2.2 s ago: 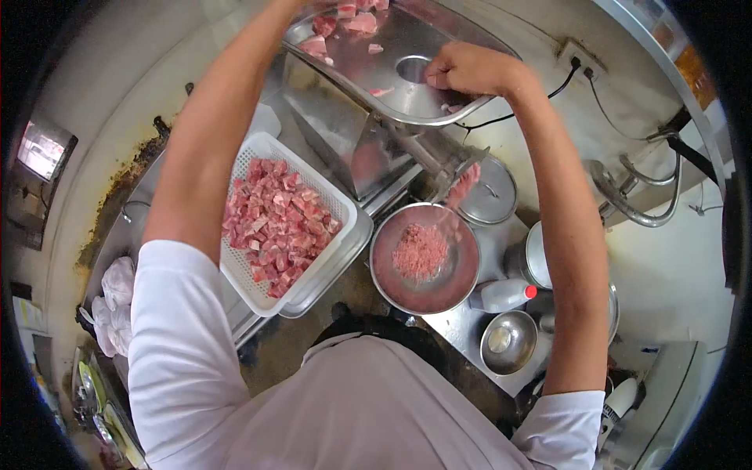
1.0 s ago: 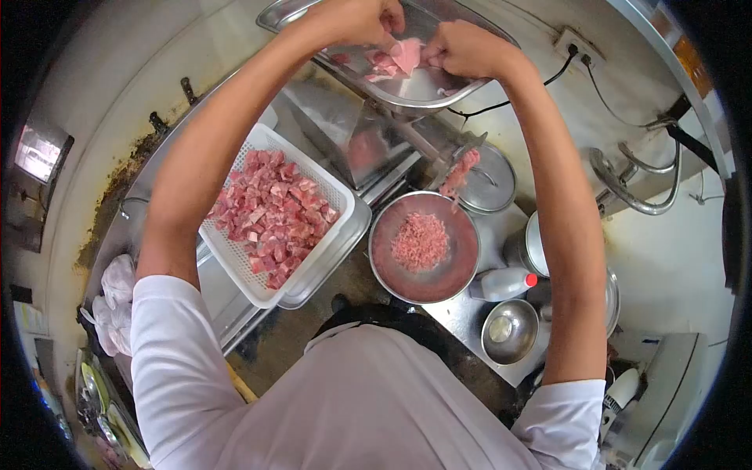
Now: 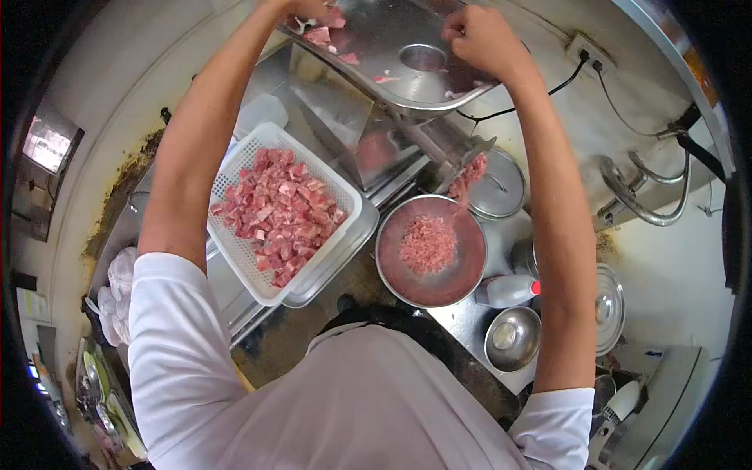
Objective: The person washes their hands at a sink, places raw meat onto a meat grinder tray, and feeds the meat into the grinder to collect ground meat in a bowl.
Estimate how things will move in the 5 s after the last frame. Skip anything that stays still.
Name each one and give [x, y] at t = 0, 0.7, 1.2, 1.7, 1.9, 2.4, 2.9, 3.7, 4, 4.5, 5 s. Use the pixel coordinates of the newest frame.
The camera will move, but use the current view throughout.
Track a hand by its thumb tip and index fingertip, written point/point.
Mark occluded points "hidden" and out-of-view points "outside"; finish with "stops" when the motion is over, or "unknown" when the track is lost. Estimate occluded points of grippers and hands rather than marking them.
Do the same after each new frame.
handful of raw meat chunks: [323, 26] [348, 42] [429, 55] hidden hidden hidden hidden hidden hidden hidden hidden
handful of raw meat chunks: hidden hidden hidden hidden hidden [299, 237] [299, 229] [296, 3] [382, 20] [422, 32] [420, 33]
left hand: [341, 19]/[335, 22] [348, 54]/[348, 38] [436, 53]/[432, 45] [290, 61]/[288, 33] [258, 232]/[253, 205] [302, 256]/[282, 223] [291, 213]/[290, 209] outside [347, 16]/outside [414, 43]/[430, 22] [429, 64]/[445, 52]
right hand: [459, 36]/[464, 37] [439, 43]/[462, 42] [464, 28]/[463, 21] [503, 12]/[502, 4] [337, 223]/[337, 199] [323, 250]/[309, 200] [305, 236]/[304, 191] [307, 11]/[306, 10] [436, 17]/[430, 2] [460, 46]/[457, 29] [456, 61]/[449, 45]

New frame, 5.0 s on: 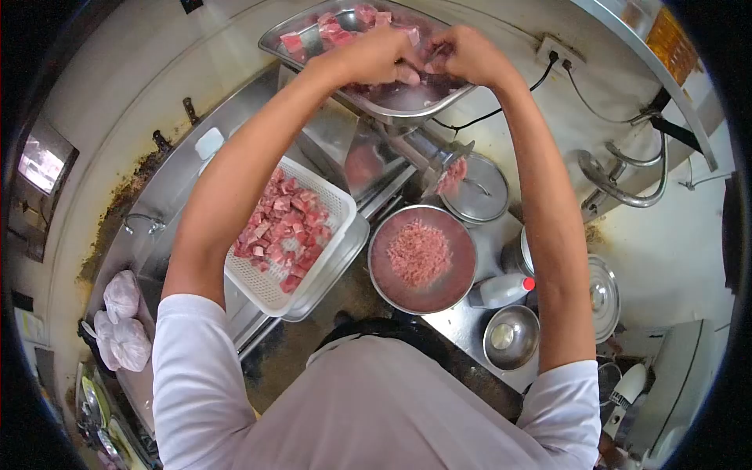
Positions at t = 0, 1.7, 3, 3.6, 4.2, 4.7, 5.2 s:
handful of raw meat chunks: [399, 49] [399, 52] [352, 30] [395, 64] [392, 70] [371, 12] [297, 47]
left hand: [409, 77]/[423, 65] [398, 41]/[407, 32] [363, 17]/[368, 7] [392, 73]/[409, 51] [399, 79]/[405, 61] [375, 18]/[377, 10] [365, 20]/[367, 12]
right hand: [433, 73]/[426, 59] [423, 68]/[426, 59] [416, 84]/[424, 50] [428, 71]/[428, 54] [441, 71]/[422, 69] [445, 60]/[430, 43] [438, 67]/[426, 49]

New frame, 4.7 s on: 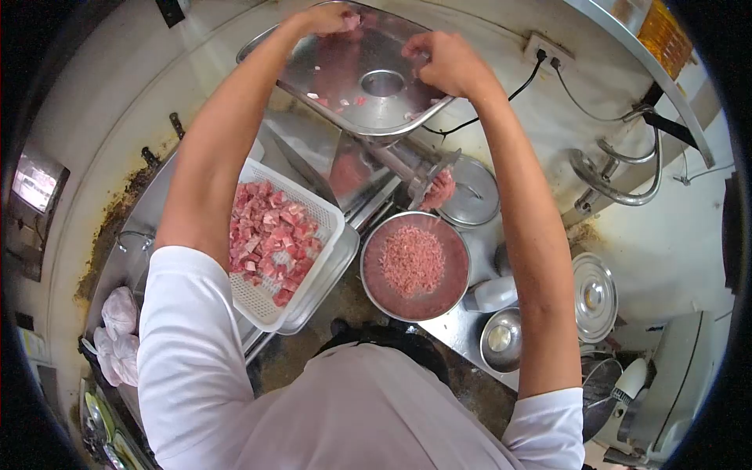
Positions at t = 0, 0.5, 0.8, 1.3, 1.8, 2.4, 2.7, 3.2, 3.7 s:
handful of raw meat chunks: [350, 20] [272, 64] [286, 63] [357, 109] hidden hidden hidden hidden hidden
handful of raw meat chunks: hidden hidden hidden hidden hidden [252, 230] [258, 237] [266, 242] [250, 237]
left hand: [354, 26]/[356, 18] [340, 31]/[342, 22] [294, 69]/[300, 59] [359, 110]/[360, 95] [232, 95]/[237, 86] [238, 210]/[231, 205] [248, 217]/[240, 209] [258, 226]/[250, 214] [239, 225]/[236, 209]
right hand: [425, 68]/[410, 51] [418, 76]/[405, 58] [416, 76]/[407, 56] [416, 78]/[416, 67] [455, 85]/[454, 81] [269, 257]/[283, 207] [269, 259]/[280, 205] [280, 260]/[282, 210] [260, 261]/[256, 209]

